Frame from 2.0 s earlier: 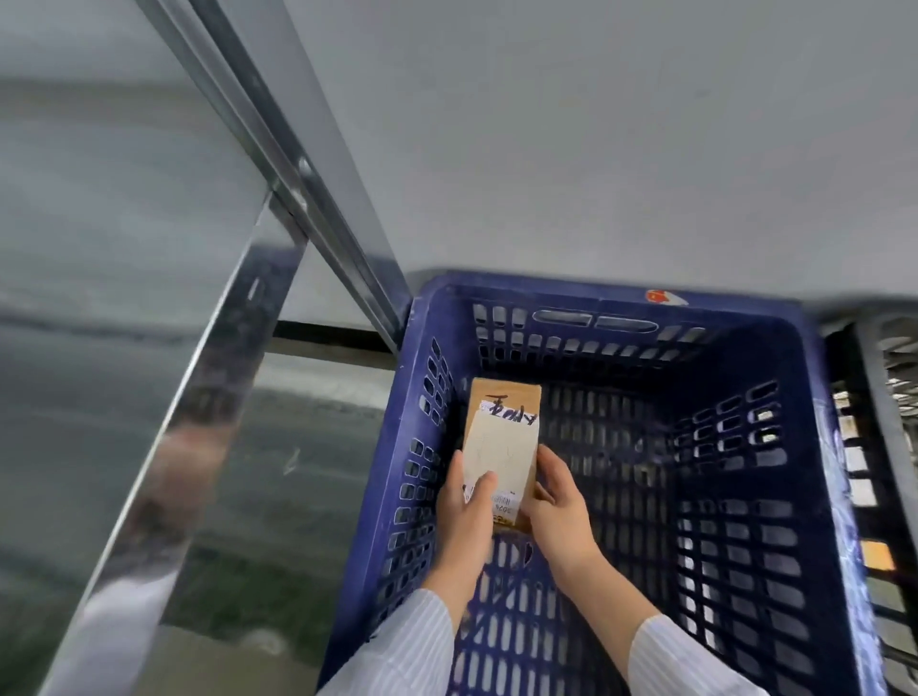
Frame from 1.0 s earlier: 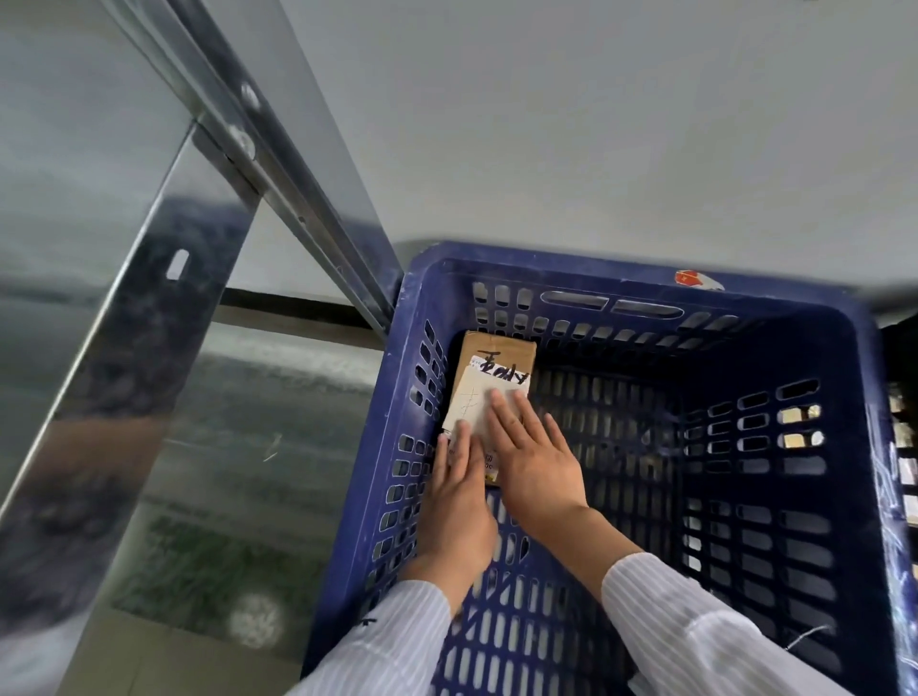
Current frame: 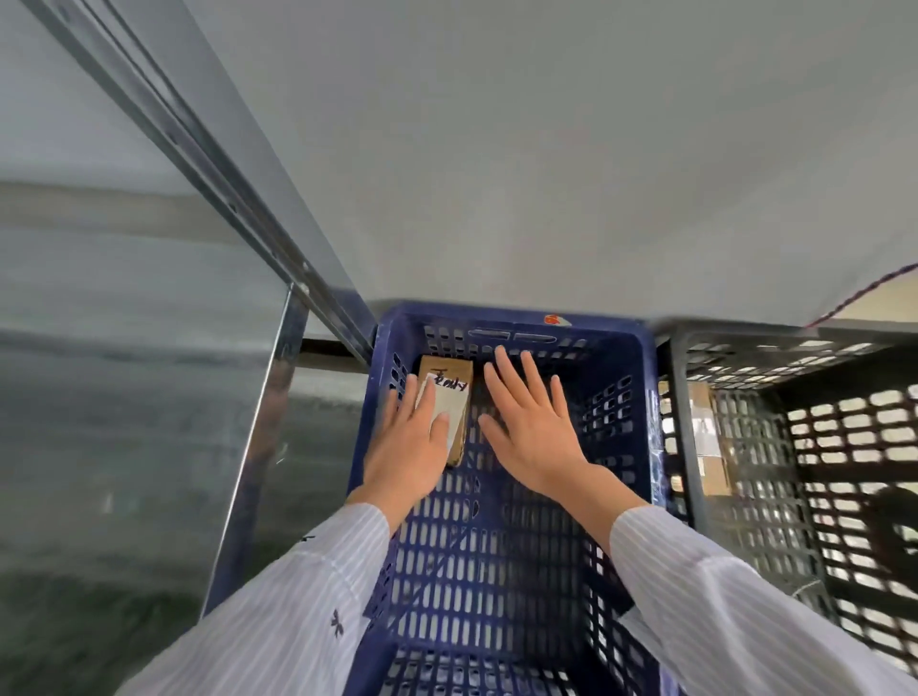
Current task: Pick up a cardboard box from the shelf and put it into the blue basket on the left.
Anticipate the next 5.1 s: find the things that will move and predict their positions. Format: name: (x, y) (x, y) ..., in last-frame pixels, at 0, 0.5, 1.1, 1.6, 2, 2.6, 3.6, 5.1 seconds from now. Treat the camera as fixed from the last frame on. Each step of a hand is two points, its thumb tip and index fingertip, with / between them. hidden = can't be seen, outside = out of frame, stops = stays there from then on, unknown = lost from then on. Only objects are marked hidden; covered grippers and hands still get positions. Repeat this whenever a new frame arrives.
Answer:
left hand: (441, 406)/(429, 368) (473, 353)/(447, 283) unknown
right hand: (483, 406)/(488, 354) (555, 328)/(588, 203) unknown

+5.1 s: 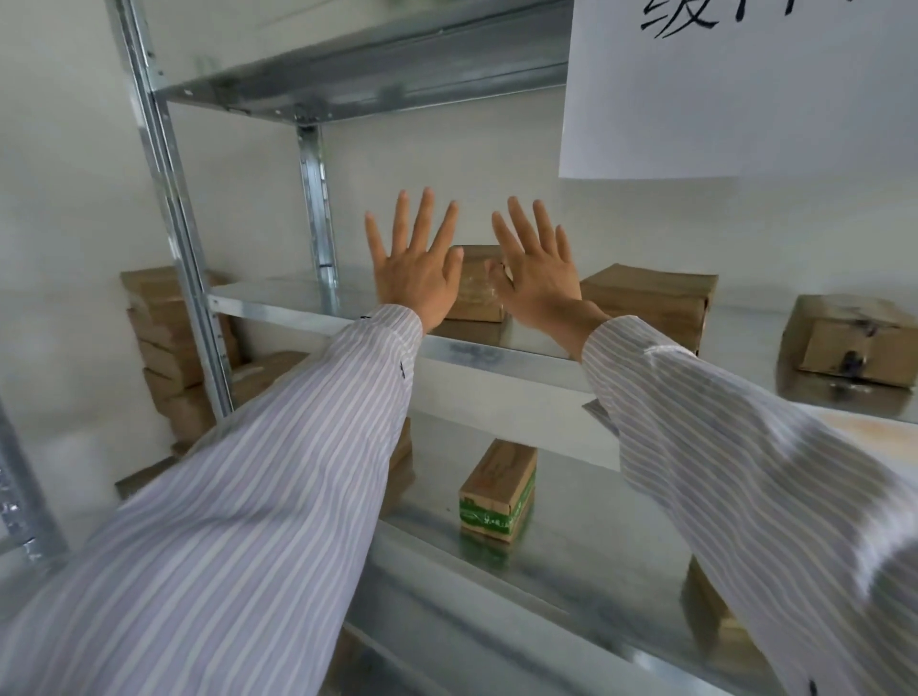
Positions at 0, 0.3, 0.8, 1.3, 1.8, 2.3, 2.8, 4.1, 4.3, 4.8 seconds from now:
small cardboard box with white note and barcode: (475, 283) (475, 283) (475, 283) (474, 282) (470, 243) (487, 255) (494, 253) (454, 248) (457, 252) (510, 295)
left hand: (458, 245)/(450, 195) (448, 244)/(442, 203) (458, 231)/(436, 232) (459, 251)/(458, 270) (438, 251)/(448, 211) (443, 224)/(463, 243) (458, 223)/(473, 235) (417, 259)/(432, 221) (418, 263)/(431, 226) (459, 307)/(481, 253)
right hand: (491, 258)/(498, 210) (482, 248)/(489, 206) (495, 226)/(516, 236) (486, 261)/(494, 275) (501, 261)/(508, 224) (530, 229)/(522, 250) (524, 241)/(525, 241) (476, 275)/(498, 235) (478, 284)/(506, 240) (539, 334)/(587, 288)

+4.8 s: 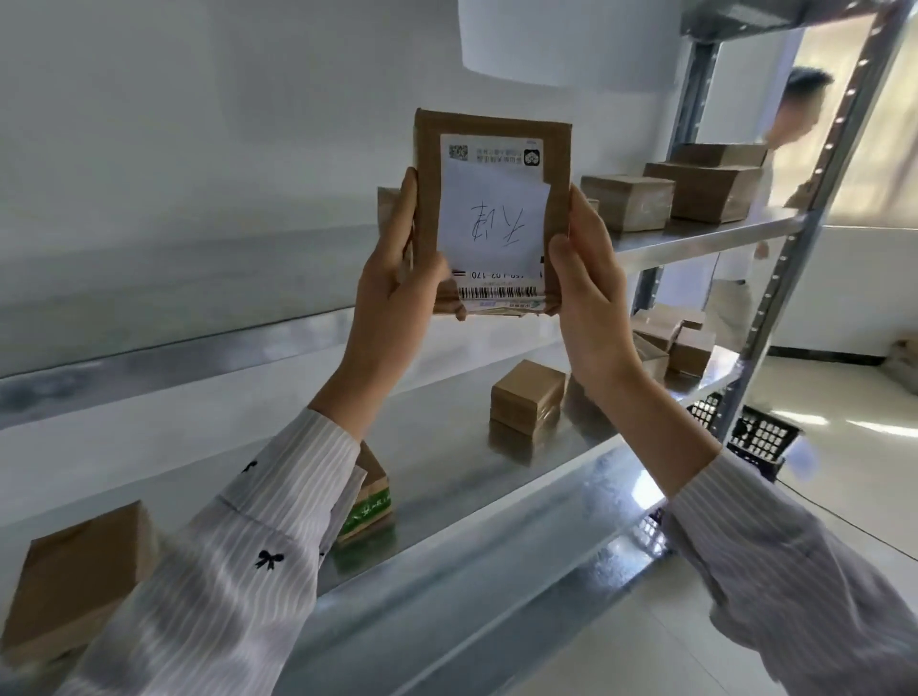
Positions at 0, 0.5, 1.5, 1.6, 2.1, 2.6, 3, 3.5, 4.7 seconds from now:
small cardboard box with white note and barcode: (491, 214) (794, 267) outside outside outside outside outside (866, 258) (721, 346)
left hand: (447, 242)/(418, 167) (758, 283)/(725, 219) outside outside outside outside outside (856, 269)/(840, 250) (721, 357)/(706, 352)
right hand: (555, 244)/(564, 189) (863, 294)/(872, 236) outside outside outside outside outside (881, 269)/(870, 249) (732, 348)/(723, 340)

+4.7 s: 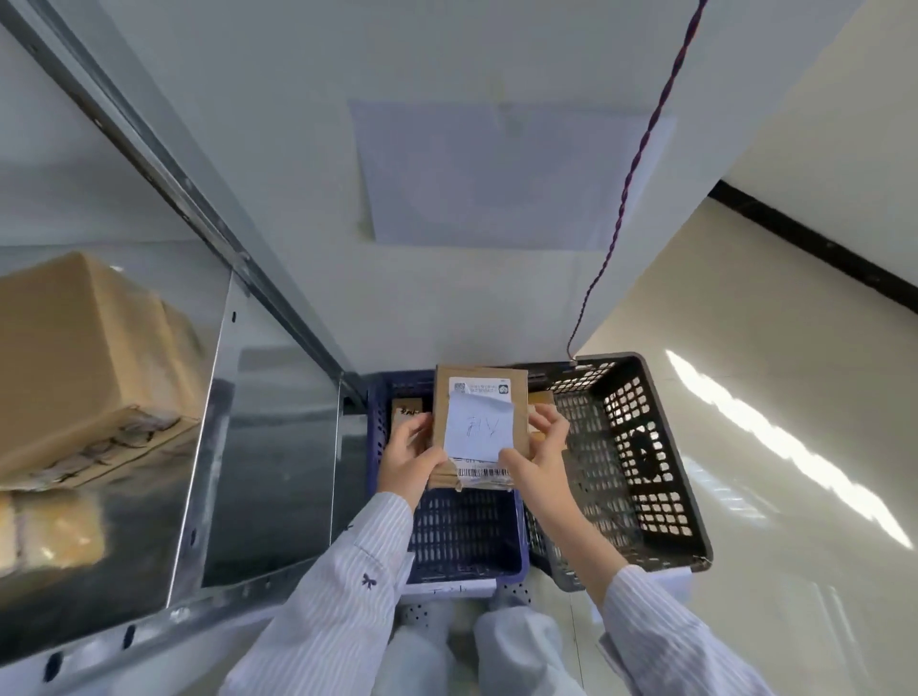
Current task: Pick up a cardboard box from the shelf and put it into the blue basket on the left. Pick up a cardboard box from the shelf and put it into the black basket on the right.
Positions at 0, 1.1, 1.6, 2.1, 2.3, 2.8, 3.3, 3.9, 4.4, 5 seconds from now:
small cardboard box with white note and barcode: (480, 426) (461, 455) (456, 426) (445, 418) stops
left hand: (445, 455)/(434, 416) (437, 456)/(436, 450) (436, 424)/(431, 409) (428, 425)/(426, 396) (433, 427)/(434, 403) (441, 442)/(435, 410) (431, 428)/(431, 397) (450, 417)/(446, 378) (470, 419)/(462, 368) unknown
right hand: (494, 453)/(526, 406) (474, 456)/(490, 433) (468, 435)/(485, 429) (448, 439)/(469, 432) (448, 436)/(445, 408) (447, 453)/(443, 419) (457, 425)/(464, 399) (483, 401)/(503, 366) (500, 422)/(527, 369) unknown

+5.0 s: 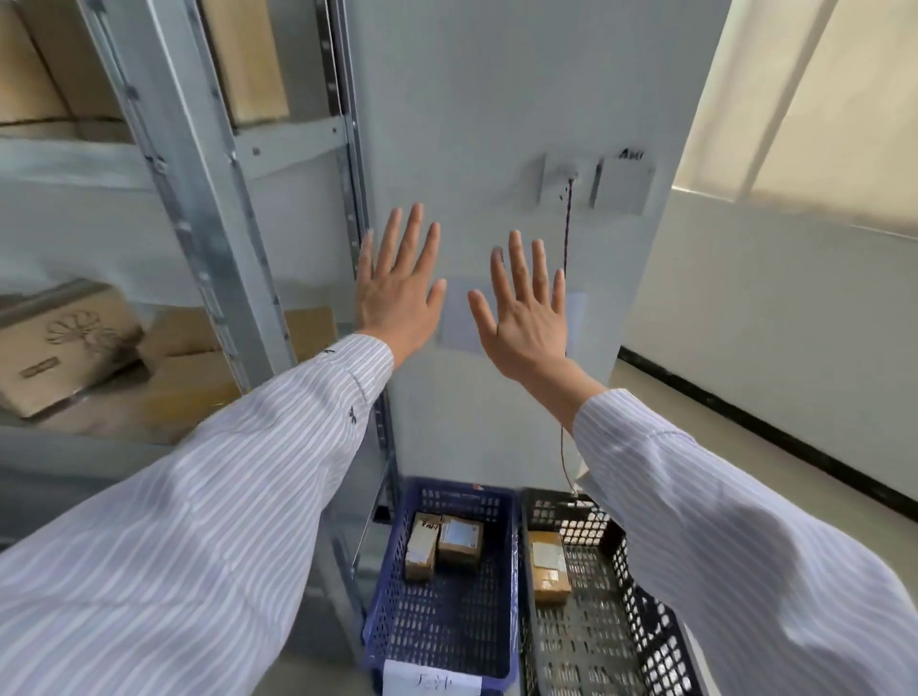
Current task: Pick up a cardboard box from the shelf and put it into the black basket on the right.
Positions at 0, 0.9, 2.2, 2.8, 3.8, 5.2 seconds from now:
left hand: (440, 272)/(431, 213) outside outside outside outside outside
right hand: (473, 291)/(497, 243) outside outside outside outside outside

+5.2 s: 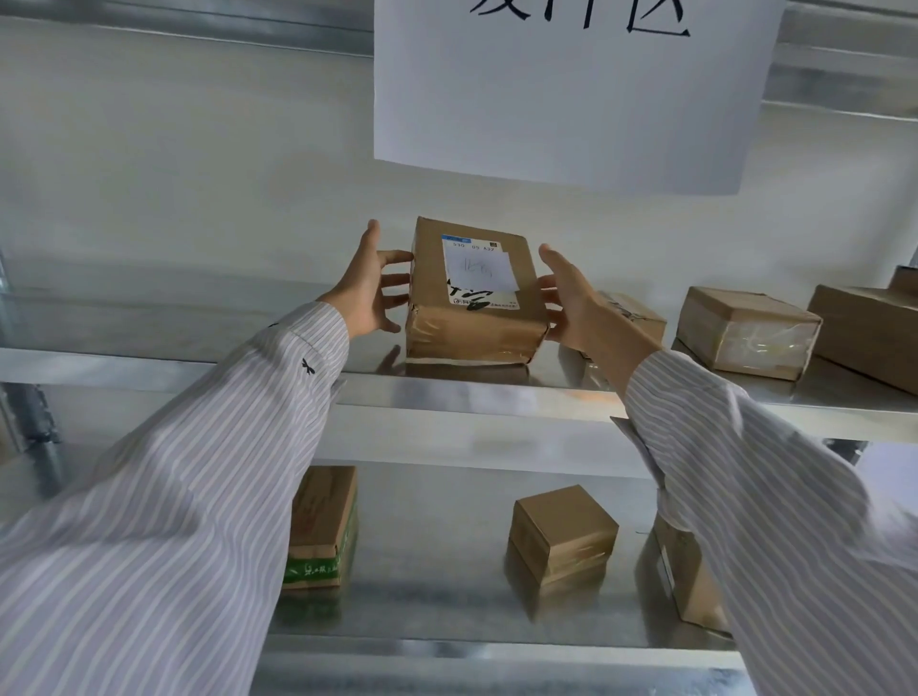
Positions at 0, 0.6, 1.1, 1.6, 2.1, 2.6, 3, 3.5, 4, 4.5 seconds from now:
larger cardboard box with blue-and-white label: (475, 291) (508, 265) (545, 296) (745, 432) outside outside outside outside outside outside
left hand: (375, 223)/(417, 258) (446, 307)/(466, 239) (468, 342)/(498, 262) (677, 502)/(664, 383) outside outside outside outside outside outside
right hand: (534, 254)/(519, 289) (567, 330)/(572, 263) (613, 374)/(619, 292) (863, 547)/(834, 435) outside outside outside outside outside outside

